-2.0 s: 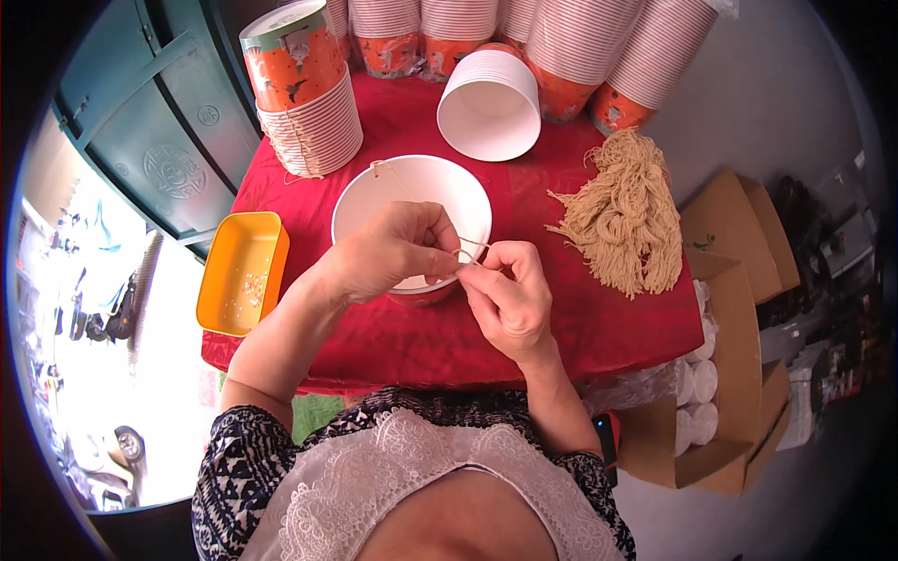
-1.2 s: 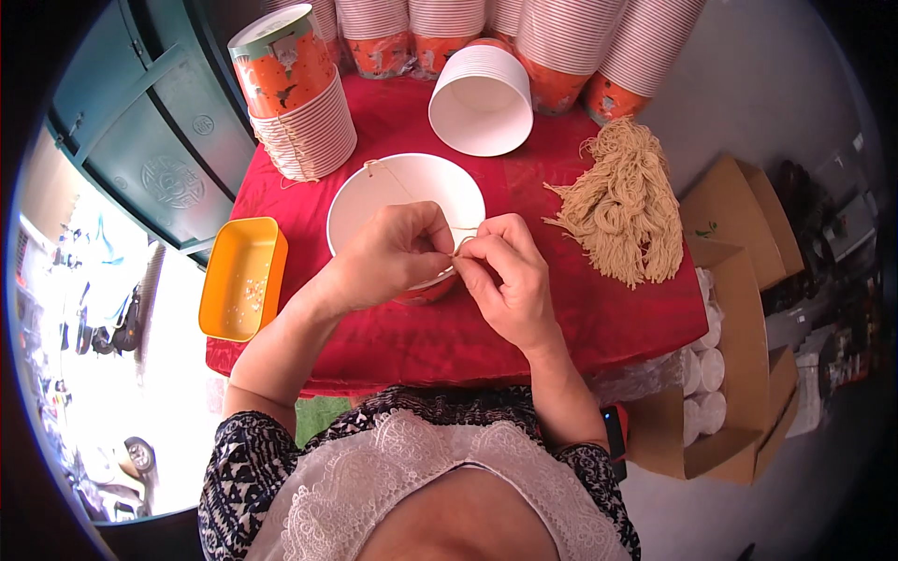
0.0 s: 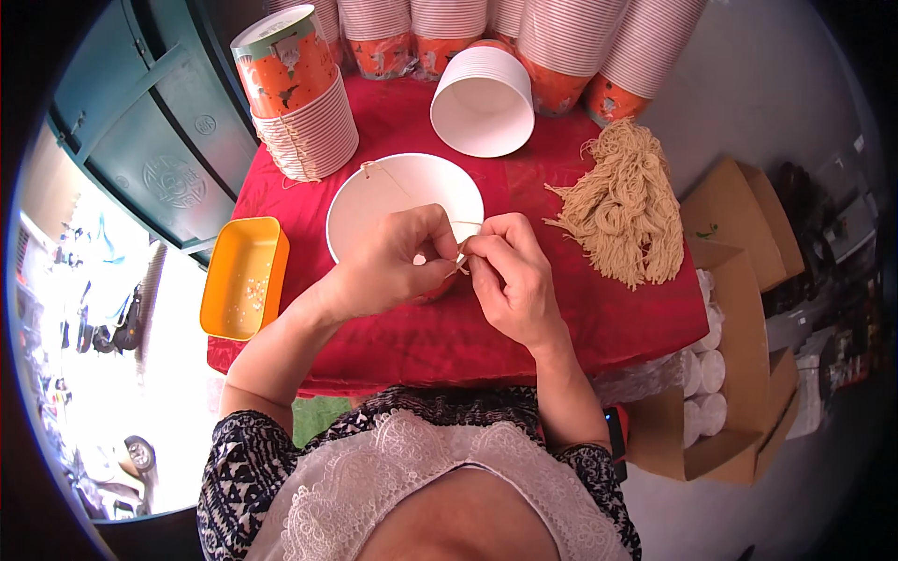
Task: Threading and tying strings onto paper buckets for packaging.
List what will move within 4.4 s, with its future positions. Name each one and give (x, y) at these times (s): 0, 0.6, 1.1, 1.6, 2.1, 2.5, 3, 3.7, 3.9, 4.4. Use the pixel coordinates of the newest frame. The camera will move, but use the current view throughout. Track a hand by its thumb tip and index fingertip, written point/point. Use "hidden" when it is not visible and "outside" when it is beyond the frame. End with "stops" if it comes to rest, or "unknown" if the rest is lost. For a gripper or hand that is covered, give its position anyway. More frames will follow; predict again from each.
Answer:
beige string: (462, 224) (460, 236) (461, 234) (464, 224) (466, 226) (461, 223) (424, 209) (454, 218) (463, 216) (463, 216)
left hand: (449, 265)/(445, 260) (447, 262)/(442, 255) (448, 265)/(444, 258) (445, 265)/(447, 252) (441, 259)/(449, 242) (444, 268)/(443, 250) (440, 262)/(447, 253) (437, 257)/(438, 249) (439, 258)/(438, 250) (437, 252)/(443, 235)
right hand: (475, 257)/(473, 245) (458, 270)/(469, 265) (471, 263)/(472, 252) (472, 262)/(470, 250) (469, 260)/(468, 250) (469, 250)/(462, 245) (470, 259)/(457, 272) (473, 246)/(469, 233) (471, 253)/(460, 238) (459, 259)/(469, 253)

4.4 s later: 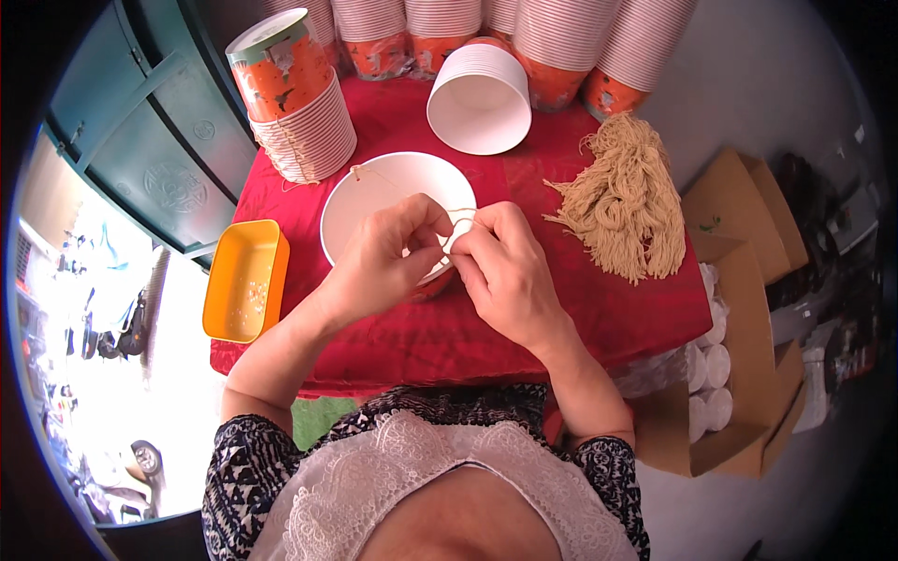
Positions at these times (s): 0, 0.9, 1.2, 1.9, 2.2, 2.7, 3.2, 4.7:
beige string: (460, 213) (464, 232) (463, 231) (461, 236) (463, 237) (461, 234) (462, 237) (467, 222)
left hand: (435, 249)/(440, 232) (427, 245)/(444, 205) (429, 258)/(453, 216) (434, 273)/(465, 224) (434, 268)/(461, 214) (433, 264)/(461, 210) (433, 256)/(461, 208) (425, 272)/(430, 268)
right hand: (457, 256)/(467, 250) (464, 265)/(467, 259) (461, 254)/(463, 248) (456, 251)/(460, 248) (456, 259)/(458, 253) (457, 261)/(459, 253) (455, 257)/(458, 257) (475, 236)/(484, 243)

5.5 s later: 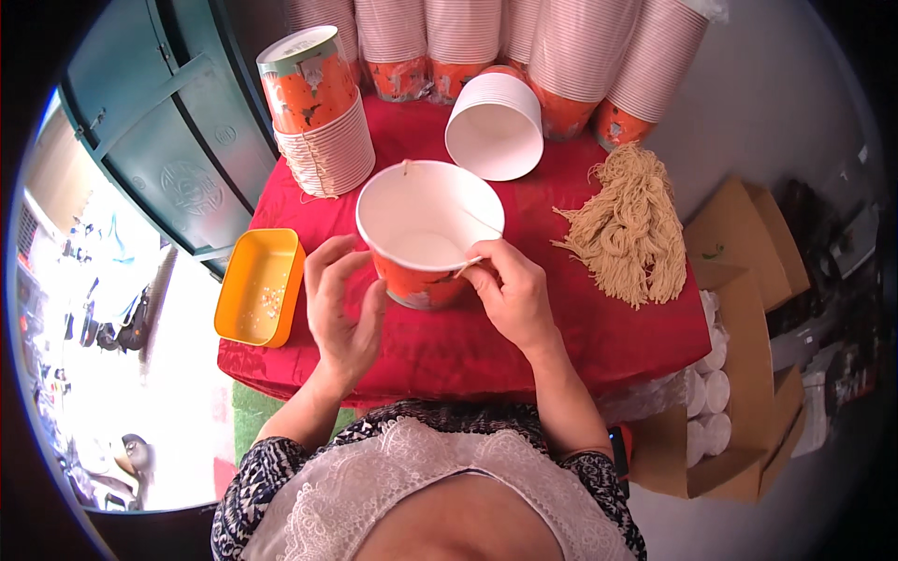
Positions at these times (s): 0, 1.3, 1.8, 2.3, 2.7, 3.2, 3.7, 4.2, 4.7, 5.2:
orange paper bucket with white interior: (428, 233) (200, 69) (272, 44) (287, 67) (290, 70) (292, 77) (291, 81) (294, 82) stops
left hand: (380, 283)/(363, 252) (165, 91)/(163, 87) (256, 28)/(255, 20) (284, 44)/(284, 38) (285, 49)/(286, 42) (289, 55)/(290, 49) (288, 57)/(287, 54) (286, 61)/(288, 58) (280, 83)/(288, 54) (411, 105)/(408, 102)
right hand: (466, 266)/(473, 250) (458, 250)/(458, 237) (463, 253)/(458, 249) (462, 256)/(457, 253) (463, 256)/(459, 253) (463, 258)/(459, 254) (462, 257)/(457, 255) (457, 252)/(453, 252) stops

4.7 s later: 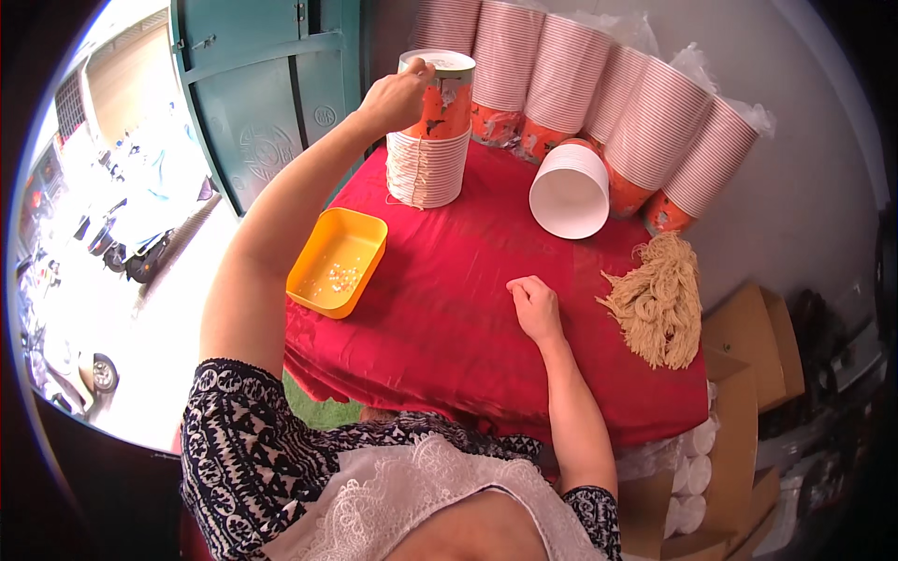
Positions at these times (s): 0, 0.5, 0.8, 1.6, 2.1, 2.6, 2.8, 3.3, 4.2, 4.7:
orange paper bucket with white interior: (568, 201) (568, 201) (568, 201) (568, 206) (571, 225) (536, 242) (529, 246) (512, 219) (507, 214) (530, 224)
left hand: (414, 91)/(428, 70) (519, 154)/(516, 150) (533, 217)/(527, 217) (529, 202)/(524, 202) (532, 206)/(532, 194) (485, 221)/(475, 219) (479, 225)/(477, 227) (460, 228)/(461, 227) (501, 274)/(501, 262) (500, 275)/(497, 264)
right hand: (515, 284)/(510, 284) (518, 284)/(512, 285) (533, 274)/(533, 268) (597, 230)/(603, 236) (609, 242)/(609, 236) (588, 227)/(583, 224) (583, 223)/(577, 222) (559, 249)/(546, 250) (519, 275)/(521, 269) (502, 286)/(512, 281)

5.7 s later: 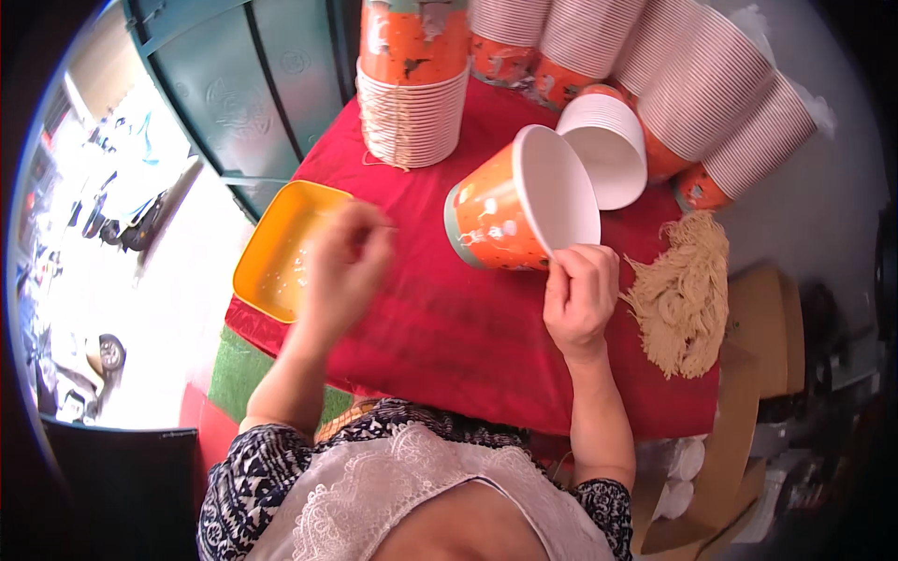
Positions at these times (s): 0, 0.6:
orange paper bucket with white interior: (523, 201) (519, 231)
left hand: (384, 234)/(381, 233) (280, 237)/(286, 229)
right hand: (557, 257)/(562, 253) (522, 299)/(535, 286)

